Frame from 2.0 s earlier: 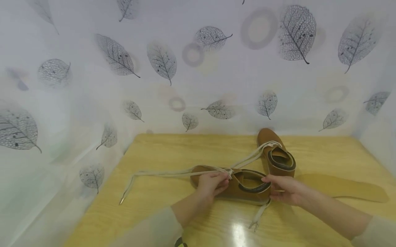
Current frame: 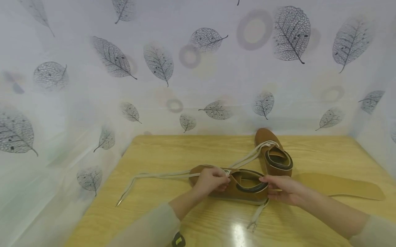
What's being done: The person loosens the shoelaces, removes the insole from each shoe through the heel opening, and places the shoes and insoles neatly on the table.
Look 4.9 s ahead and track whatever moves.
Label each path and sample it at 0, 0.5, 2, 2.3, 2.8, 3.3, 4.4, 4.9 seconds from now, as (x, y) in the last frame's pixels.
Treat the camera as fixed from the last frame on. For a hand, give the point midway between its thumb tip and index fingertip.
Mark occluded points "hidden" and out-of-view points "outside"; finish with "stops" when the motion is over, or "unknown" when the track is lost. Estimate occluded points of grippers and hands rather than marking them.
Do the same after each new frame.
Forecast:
long beige shoelace: (177, 175) (176, 175) (182, 176) (180, 177) (181, 163) (172, 167) hidden (167, 185)
left hand: (229, 180) (225, 178) (203, 156) (194, 153) (176, 155) (158, 160) unknown

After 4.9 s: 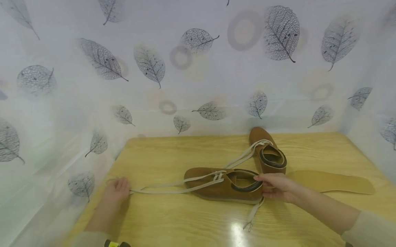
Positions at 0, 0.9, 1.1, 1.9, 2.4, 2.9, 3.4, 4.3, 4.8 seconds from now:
left hand: (119, 178) (157, 152) (170, 150) (213, 175) stops
right hand: (254, 181) (255, 181) (255, 181) (254, 181) (254, 180) (249, 175) (244, 177) (248, 183) (245, 183)

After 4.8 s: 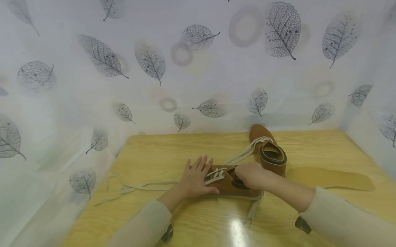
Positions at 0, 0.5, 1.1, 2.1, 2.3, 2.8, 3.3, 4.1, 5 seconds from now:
tan insole: hidden (238, 177) (244, 176) (246, 174) (248, 173) (249, 173) (248, 173) (246, 172) (252, 171)
right hand: (245, 180) (240, 178) (241, 170) (252, 164) (255, 164) (258, 166) (253, 162) (258, 174) (271, 175)

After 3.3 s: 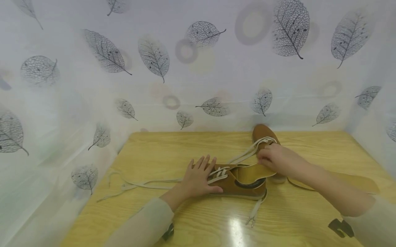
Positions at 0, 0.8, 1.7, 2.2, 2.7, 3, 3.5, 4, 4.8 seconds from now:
tan insole: (251, 174) (250, 173) (256, 173) (255, 172) (255, 172) (257, 172) (262, 172) (264, 171) (272, 170)
right hand: (257, 163) (263, 175) (276, 176) (265, 176) (267, 177) (273, 176) (283, 174) (277, 174) (264, 176)

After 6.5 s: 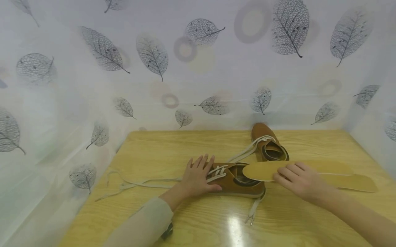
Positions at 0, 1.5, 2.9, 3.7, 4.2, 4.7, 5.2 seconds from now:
tan insole: (297, 169) (342, 206) (351, 210) stops
left hand: (218, 172) (218, 172) (217, 172) (223, 177) (218, 183) (231, 193) (246, 191)
right hand: (279, 175) (332, 218) (323, 215) (294, 187) (285, 171) (268, 161) (246, 158)

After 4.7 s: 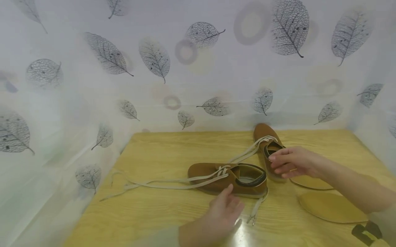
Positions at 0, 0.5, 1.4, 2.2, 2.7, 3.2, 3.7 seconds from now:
brown leather shoe: (228, 180) (228, 180) (228, 179) (227, 166) (230, 158) (236, 155) hidden
long beige shoelace: (163, 184) (163, 184) (163, 184) (167, 182) (171, 177) (176, 172) hidden
left hand: (232, 193) (247, 191) (245, 185) (241, 170) (233, 165) (233, 158) unknown
right hand: (269, 161) (248, 158) (242, 165) (241, 156) (245, 154) (249, 154) unknown

